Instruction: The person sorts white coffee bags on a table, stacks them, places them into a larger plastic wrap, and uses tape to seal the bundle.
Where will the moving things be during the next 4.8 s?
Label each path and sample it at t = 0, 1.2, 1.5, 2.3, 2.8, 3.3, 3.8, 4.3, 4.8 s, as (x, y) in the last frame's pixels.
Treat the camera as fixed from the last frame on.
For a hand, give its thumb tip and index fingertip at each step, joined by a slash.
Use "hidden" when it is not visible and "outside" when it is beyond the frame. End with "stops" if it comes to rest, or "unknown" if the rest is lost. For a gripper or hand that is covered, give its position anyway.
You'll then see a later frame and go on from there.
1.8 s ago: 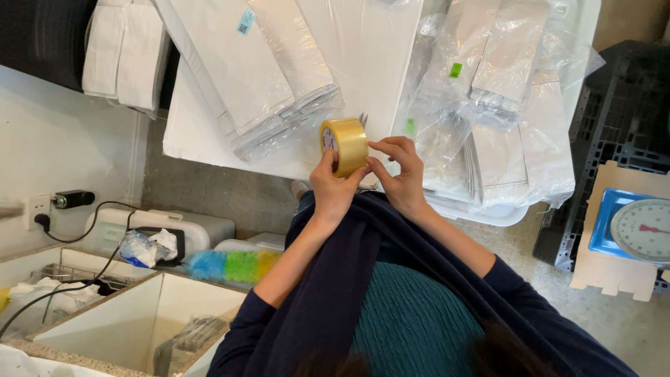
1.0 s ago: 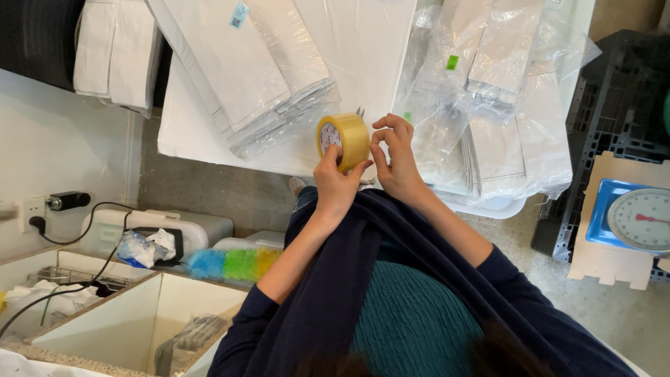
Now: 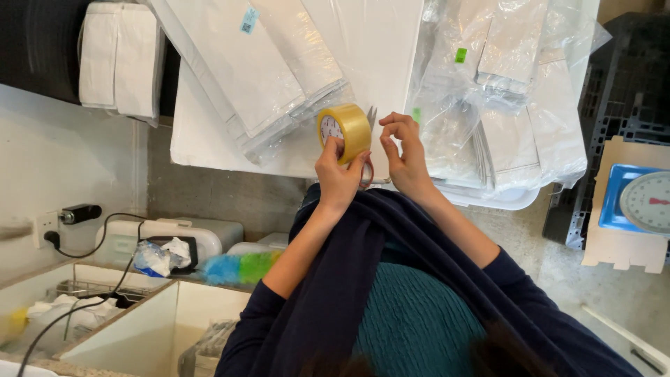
roll of clear yellowish tape: (344, 133) (289, 84) (280, 74) (265, 56) (259, 51) (267, 53) (270, 54) (292, 64) (322, 96)
left hand: (368, 151)/(348, 150) (316, 126)/(294, 119) (306, 120)/(285, 116) (293, 110)/(268, 101) (293, 109)/(265, 104) (295, 102)/(271, 97) (300, 108)/(274, 103) (315, 99)/(295, 91) (342, 126)/(326, 107)
right hand: (383, 134)/(384, 139) (317, 106)/(325, 106) (306, 99)/(315, 104) (290, 95)/(300, 79) (297, 82)/(301, 86) (296, 94)/(299, 101) (302, 84)/(307, 86) (309, 93)/(309, 98) (343, 101)/(352, 83)

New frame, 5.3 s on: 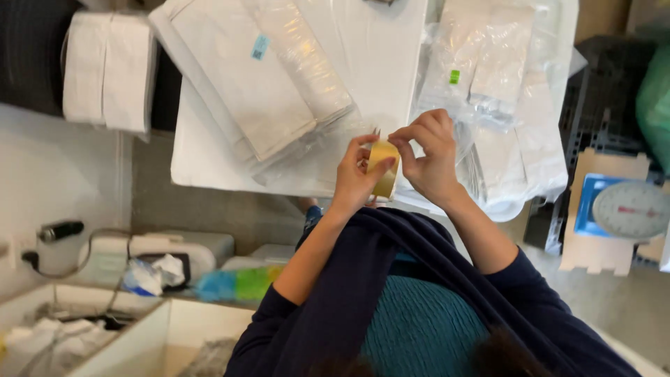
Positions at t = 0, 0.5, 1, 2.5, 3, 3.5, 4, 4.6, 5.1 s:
roll of clear yellowish tape: (382, 168) (359, 220) (347, 203) (411, 65) (399, 66) stops
left hand: (390, 160)/(372, 137) (360, 199)/(344, 182) (334, 173)/(322, 162) (359, 138)/(353, 130) (298, 145)/(301, 148) (302, 150)/(303, 151) (299, 148)/(300, 152) stops
right hand: (387, 139)/(389, 142) (341, 173)/(345, 174) (325, 142)/(326, 142) (405, 93)/(409, 82) (366, 119)/(366, 102) (294, 115)/(282, 108) (307, 144)/(306, 137) (311, 144)/(309, 145) (312, 140)/(310, 139)

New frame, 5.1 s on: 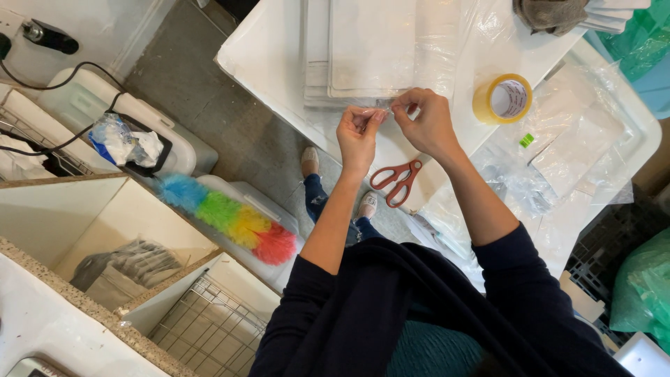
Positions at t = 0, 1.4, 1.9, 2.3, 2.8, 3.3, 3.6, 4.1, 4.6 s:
left hand: (381, 111)/(372, 114) (386, 110)/(387, 106) (390, 104)/(389, 101) (389, 105)/(388, 102) (386, 105)/(388, 105) (386, 99)/(389, 100) (377, 107)/(381, 108) (395, 106)/(389, 107) (392, 135)/(392, 132)
right hand: (395, 111)/(394, 108) (397, 104)/(393, 108) (397, 103)/(392, 109) (391, 105)/(394, 107) (401, 99)/(399, 105) (397, 104)/(398, 107) (428, 107)/(430, 110) (488, 139)/(491, 144) (528, 120)/(541, 107)

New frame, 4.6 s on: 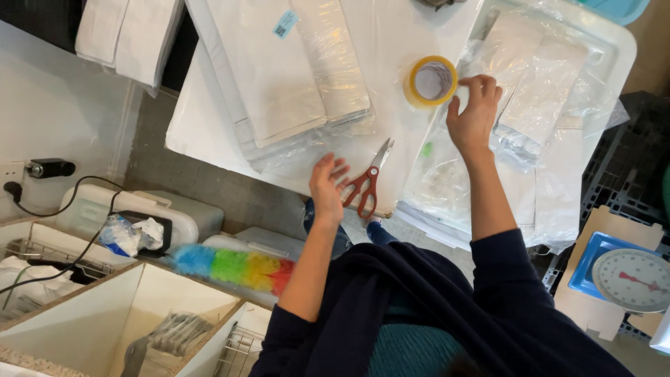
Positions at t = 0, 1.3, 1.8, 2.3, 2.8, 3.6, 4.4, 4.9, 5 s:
roll of clear yellowish tape: (431, 82) (428, 116) (427, 153) (423, 159) (405, 183) (352, 227) (331, 212) stops
left hand: (332, 161)/(334, 157) (440, 146)/(406, 102) (442, 187)/(423, 126) (434, 196)/(435, 149) (435, 209)/(407, 154) (356, 207)/(352, 205) (334, 188)/(329, 192) stops
right hand: (457, 98)/(462, 85) (452, 77)/(443, 82) (479, 133)/(477, 124) (461, 177)/(461, 169) (448, 167)/(451, 173) (314, 131)/(328, 132) (303, 108)/(312, 106) (303, 117)/(311, 111) (304, 121)/(312, 113)

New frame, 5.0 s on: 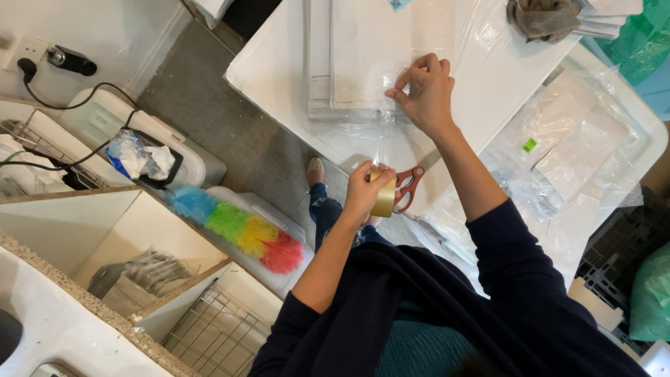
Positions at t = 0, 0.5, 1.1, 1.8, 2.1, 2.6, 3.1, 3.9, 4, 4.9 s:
roll of clear yellowish tape: (382, 193) (379, 194) (356, 199) (271, 200) (270, 197) (258, 194) (269, 191) (314, 171) (311, 171) (307, 172)
plastic-wrapped bundle of white bags with blue label: (380, 50) (380, 50) (372, 61) (357, 68) (359, 45) (347, 69) (345, 83) stops
left hand: (394, 170)/(386, 173) (392, 171)/(386, 173) (377, 181)/(370, 175) (290, 187)/(287, 180) (289, 183)/(287, 178) (271, 185)/(272, 180) (285, 184)/(286, 178) (319, 152)/(320, 154) stops
right hand: (384, 93)/(398, 87) (367, 122)/(399, 64) (369, 135)/(371, 139) (321, 154)/(318, 150) (296, 137)/(295, 130) (296, 160)/(297, 153) (313, 146)/(309, 142) (327, 154)/(324, 160) (333, 159)/(328, 162) (399, 183)/(411, 184)

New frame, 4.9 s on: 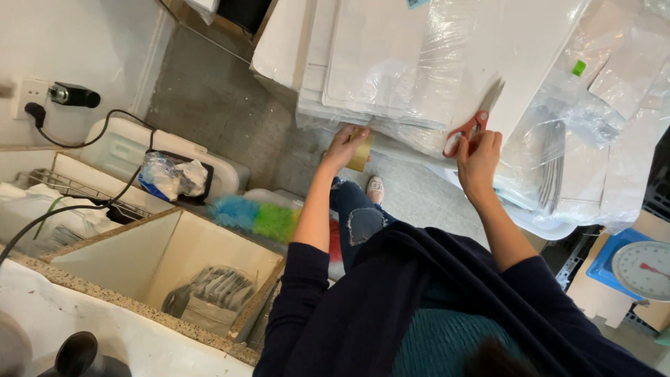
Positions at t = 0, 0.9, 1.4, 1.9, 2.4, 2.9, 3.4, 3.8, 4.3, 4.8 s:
roll of clear yellowish tape: (359, 153) (357, 154) (355, 158) (355, 194) (468, 131) (484, 124) stops
red-handled scissors: (476, 123) (420, 180) (403, 157) (469, 205) (502, 57) (517, 56) stops
plastic-wrapped bundle of white bags with blue label: (385, 54) (385, 54) (385, 54) (385, 54) (385, 54) (385, 54) (387, 48) (391, 49) (389, 51) outside
left hand: (371, 131)/(369, 129) (371, 137)/(367, 133) (367, 139)/(363, 133) (377, 187)/(378, 179) (506, 146)/(498, 149) (434, 189)/(430, 185) (336, 126)/(342, 128) (333, 127)/(342, 133) (333, 126)/(340, 134) (370, 13)/(379, 42)
right hand: (463, 141)/(478, 139) (413, 197)/(437, 189) (393, 173)/(416, 164) (475, 217)/(486, 211) (495, 84)/(516, 75) (479, 163)/(485, 161) (361, 140)/(368, 131) (367, 132)/(370, 132) (383, 142)/(394, 146) (436, 54)/(502, 26)

